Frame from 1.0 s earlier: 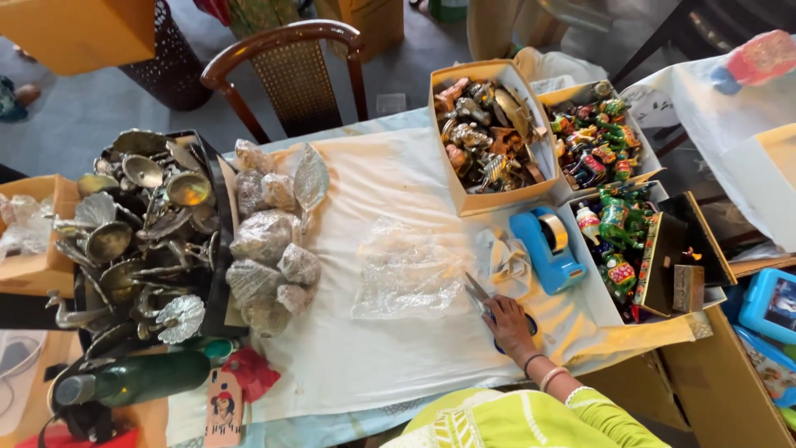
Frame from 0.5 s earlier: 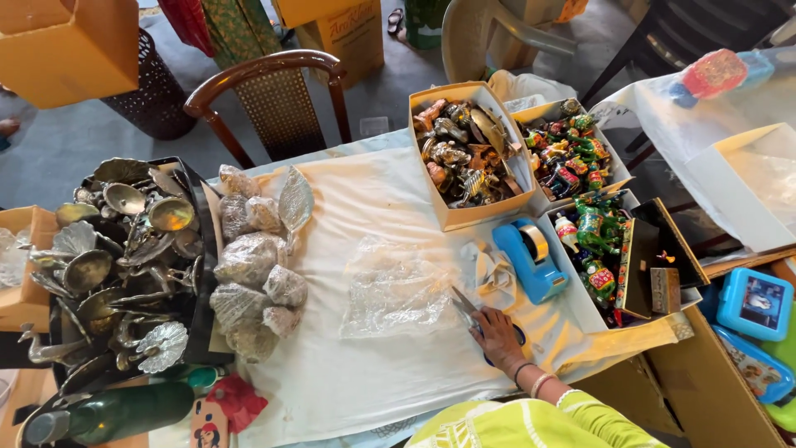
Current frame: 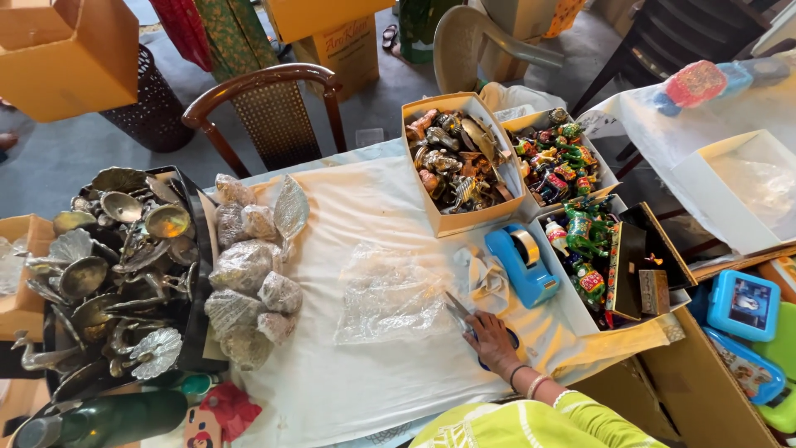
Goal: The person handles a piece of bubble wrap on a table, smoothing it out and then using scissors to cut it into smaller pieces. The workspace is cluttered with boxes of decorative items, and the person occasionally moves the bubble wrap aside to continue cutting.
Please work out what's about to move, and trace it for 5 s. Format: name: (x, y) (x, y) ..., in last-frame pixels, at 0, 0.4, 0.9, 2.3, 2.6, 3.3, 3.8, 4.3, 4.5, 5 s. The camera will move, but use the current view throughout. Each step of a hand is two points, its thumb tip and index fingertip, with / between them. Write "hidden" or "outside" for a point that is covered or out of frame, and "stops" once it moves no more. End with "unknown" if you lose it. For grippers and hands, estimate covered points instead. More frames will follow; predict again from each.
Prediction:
blue-handled scissors: (473, 326) (467, 331) (472, 334) hidden (481, 341) (492, 335) (492, 328) (492, 331) (494, 327) (494, 323)

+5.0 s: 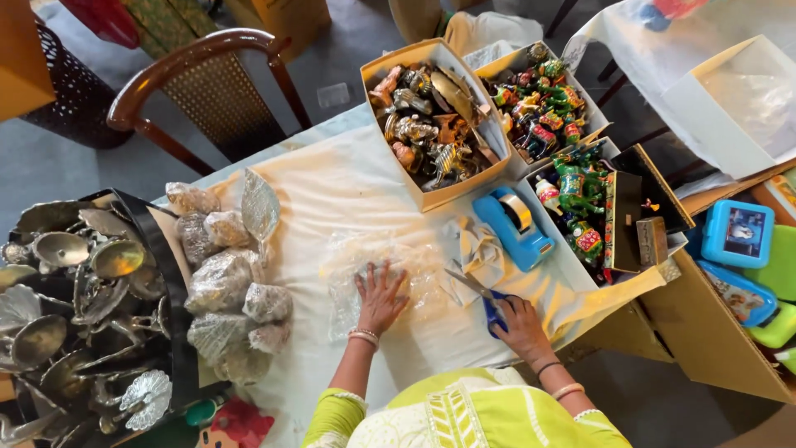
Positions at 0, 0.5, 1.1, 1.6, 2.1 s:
blue-handled scissors: (486, 295) (468, 306) (443, 279) (462, 284) (466, 274)
left hand: (408, 297)/(403, 271) (422, 279)/(418, 255) (421, 281)/(414, 257) (420, 283)/(412, 258) (382, 299)/(373, 284)
right hand: (492, 326)/(496, 301) (470, 327)/(480, 302) (444, 301)/(454, 280) (460, 300)/(467, 280) (431, 284)/(429, 276)

